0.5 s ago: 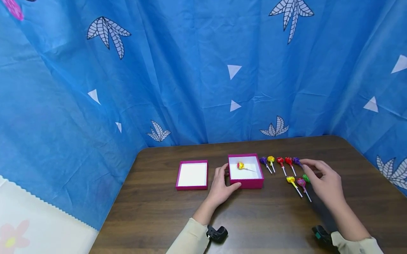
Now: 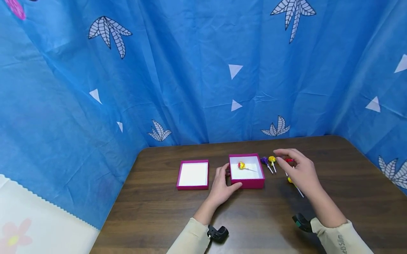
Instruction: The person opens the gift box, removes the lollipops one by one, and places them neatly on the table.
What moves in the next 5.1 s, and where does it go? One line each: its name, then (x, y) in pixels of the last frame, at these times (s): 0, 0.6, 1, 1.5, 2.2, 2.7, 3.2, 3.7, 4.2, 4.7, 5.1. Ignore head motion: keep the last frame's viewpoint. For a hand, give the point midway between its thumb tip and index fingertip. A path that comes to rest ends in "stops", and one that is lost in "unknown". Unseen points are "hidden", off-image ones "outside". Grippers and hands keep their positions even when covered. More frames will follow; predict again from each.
yellow and pink lollipop: (243, 167) (243, 167) (243, 167) (242, 166) (242, 168) (242, 169) (242, 170) (241, 168) (240, 165) (240, 160) (246, 156)
right hand: (277, 156) (252, 160) (246, 161) (241, 165) (240, 168) (239, 171) (240, 172) (239, 171) (238, 166) (238, 160) (244, 156)

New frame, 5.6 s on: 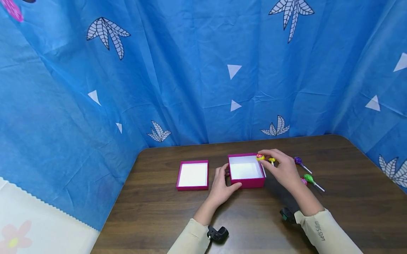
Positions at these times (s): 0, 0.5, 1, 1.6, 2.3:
yellow and pink lollipop: (261, 159) (273, 165) (277, 170) (277, 177) (278, 181)
right hand: (261, 158) (274, 163) (278, 168) (277, 176) (277, 180)

